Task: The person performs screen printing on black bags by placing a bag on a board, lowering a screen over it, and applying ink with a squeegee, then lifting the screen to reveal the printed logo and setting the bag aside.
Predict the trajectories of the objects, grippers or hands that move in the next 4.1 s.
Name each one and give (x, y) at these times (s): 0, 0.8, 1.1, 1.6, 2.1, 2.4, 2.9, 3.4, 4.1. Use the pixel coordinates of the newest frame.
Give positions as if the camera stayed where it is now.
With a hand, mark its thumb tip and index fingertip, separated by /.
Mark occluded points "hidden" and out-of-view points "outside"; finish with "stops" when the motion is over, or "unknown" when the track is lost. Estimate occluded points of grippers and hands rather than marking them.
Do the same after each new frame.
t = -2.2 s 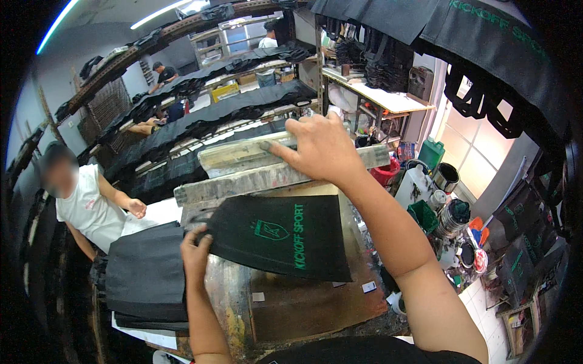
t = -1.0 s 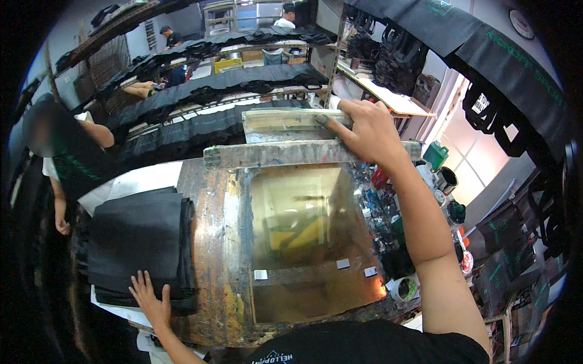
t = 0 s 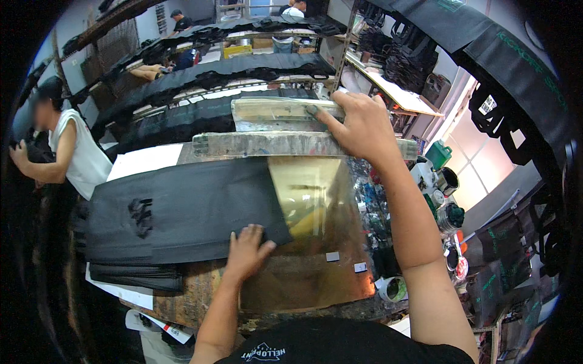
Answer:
wooden screen printing frame: (301, 144) (315, 142) (316, 142) (305, 145) (296, 193) (294, 197) (294, 200) (297, 202) (298, 204)
wooden squeegee: (290, 114) (292, 112) (292, 113) (294, 114) (296, 223) (299, 216) (288, 215) (294, 156) (291, 148)
black tote bag: (214, 207) (296, 203) (301, 208) (298, 206) (218, 202) stops
left hand: (268, 245)/(255, 230) (340, 267)/(333, 238) (348, 273)/(341, 244) (330, 251)/(309, 218) (260, 261)/(232, 235) (265, 271)/(230, 244) (264, 279)/(230, 248) (263, 284)/(228, 254) (261, 248)/(237, 212)
right hand: (319, 115)/(341, 111) (314, 102)/(339, 109) (310, 101)/(338, 114) (316, 115)/(338, 110) (328, 231)/(327, 208) (330, 233)/(329, 209) (319, 227)/(315, 205) (314, 165)/(313, 145) (312, 148)/(307, 136)

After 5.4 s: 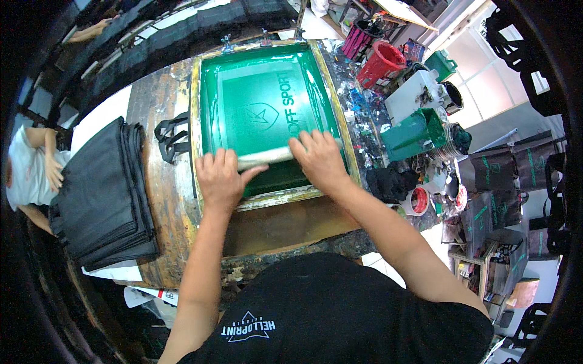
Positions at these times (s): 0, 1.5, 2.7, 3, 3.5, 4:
wooden screen printing frame: (267, 118) (264, 107) (259, 54) (267, 58) (260, 55) (257, 55)
wooden squeegee: (271, 157) (239, 58) (231, 10) (239, 14) (229, 9) (224, 8)
black tote bag: (171, 137) (171, 137) (239, 122) (169, 145) (128, 164) (128, 164)
left hand: (263, 167)/(231, 163) (168, 149)/(126, 138) (151, 136)/(140, 112) (87, 182)/(75, 161) (183, 215)/(179, 214) (146, 212)/(141, 211)
right hand: (301, 152)/(296, 144) (260, 63)/(304, 34) outside (260, 3)/outside outside outside

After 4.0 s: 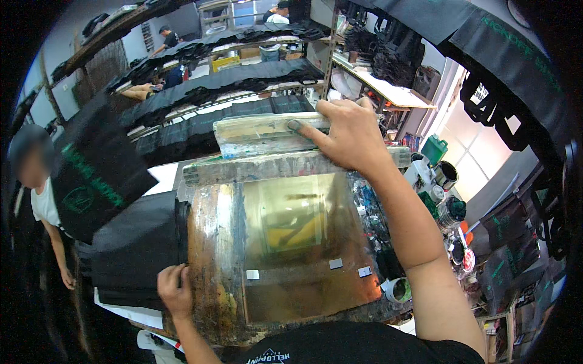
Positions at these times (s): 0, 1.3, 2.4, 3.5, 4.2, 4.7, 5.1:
wooden screen printing frame: (291, 165) (292, 165) (296, 162) (294, 147) stops
wooden squeegee: (275, 134) (281, 134) (278, 130) (279, 117) (279, 118) (276, 115) (275, 120)
black tote bag: (137, 244) (137, 244) (137, 244) (245, 225) (291, 216) stops
left hand: (189, 271)/(184, 270) (163, 276)/(148, 268) (158, 276)/(143, 273) (310, 271)/(298, 244) (343, 276)/(332, 240) unknown
right hand: (299, 127)/(325, 120) (305, 128)/(330, 120) (299, 125)/(325, 117) (303, 111)/(323, 97) (306, 112)/(326, 94) (289, 106)/(321, 101) (293, 114)/(316, 98)

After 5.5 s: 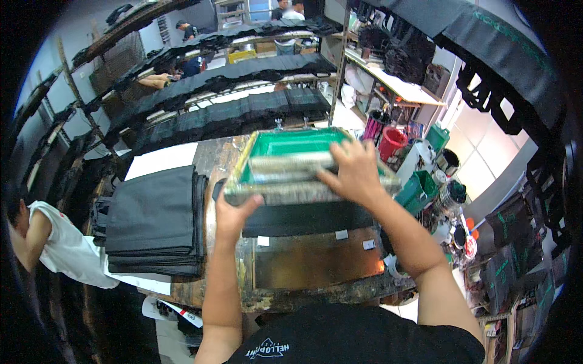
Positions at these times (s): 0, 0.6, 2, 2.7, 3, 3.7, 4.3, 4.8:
wooden screen printing frame: (302, 164) (298, 180) (304, 186) (304, 186) (304, 186) (306, 187) (305, 184) (310, 143)
wooden squeegee: (301, 167) (299, 217) (289, 140) (293, 158) (299, 197) (297, 235) (294, 221) (285, 115)
left hand: (258, 203)/(240, 186) (274, 253)/(240, 231) (282, 181)/(263, 155) (294, 164)/(274, 159) (299, 203)/(277, 196) (271, 255)/(243, 225) (252, 253)/(230, 239) (248, 190)/(217, 174)
right hand: (317, 172)/(332, 152) (328, 226)/(327, 203) (308, 144)/(304, 128) (308, 160)/(306, 152) (318, 196)/(315, 189) (323, 240)/(313, 225) (322, 227)/(313, 209) (300, 114)/(319, 105)

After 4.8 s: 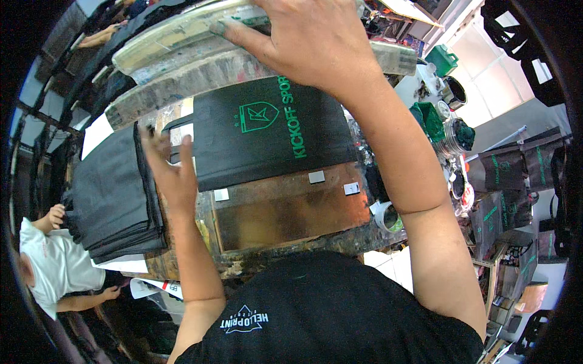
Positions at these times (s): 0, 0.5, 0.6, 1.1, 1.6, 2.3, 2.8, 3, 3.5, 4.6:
wooden screen printing frame: (255, 66) (251, 23) (250, 19) (248, 30) (234, 38) (223, 36) (230, 31) (241, 36) (237, 36) (238, 45)
wooden squeegee: (200, 33) outside outside outside outside outside (197, 3) (196, 7) (187, 2) (184, 22)
black tote bag: (271, 127) (269, 117) (261, 114) (146, 184) (92, 243) (92, 243) (92, 243) (92, 243) hidden hidden
black tote bag: (109, 189) (109, 189) (109, 189) (109, 189) (109, 189) (109, 189) (107, 193) (103, 185) (233, 132) (173, 129)
left hand: (187, 142)/(148, 131) (208, 165)/(193, 150) (185, 150)/(176, 136) (85, 220)/(75, 215) (215, 213)/(214, 208) (135, 209)/(119, 203) (134, 214)/(126, 211) (114, 196)/(115, 202) (297, 165)/(279, 151) (208, 139)/(175, 119)
right hand: (222, 25)/(265, 4) outside outside outside outside outside outside outside outside (219, 2)/outside

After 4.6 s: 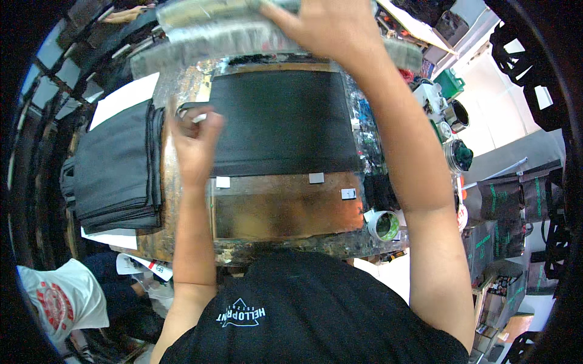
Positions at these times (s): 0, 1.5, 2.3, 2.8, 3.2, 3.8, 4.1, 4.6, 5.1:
wooden screen printing frame: (269, 41) (282, 123) (282, 123) (280, 119) stops
wooden squeegee: (228, 11) (268, 91) (272, 52) (266, 59) (273, 59) (275, 115) (277, 159) (278, 178) (270, 163)
left hand: (224, 122)/(196, 100) (227, 210)/(202, 185) (235, 202)/(202, 173) (263, 69)/(245, 46) (270, 62)/(249, 56) (270, 122)/(245, 116) (272, 167)/(245, 161) (246, 200)/(221, 172) (217, 188)/(187, 171)
right hand: outside (296, 101)/(290, 78) (294, 61)/(289, 41) (293, 57)/(288, 50) (294, 64)/(289, 52) (299, 116)/(294, 109) (303, 160)/(299, 152) (302, 189)/(296, 173) (304, 173)/(293, 145)

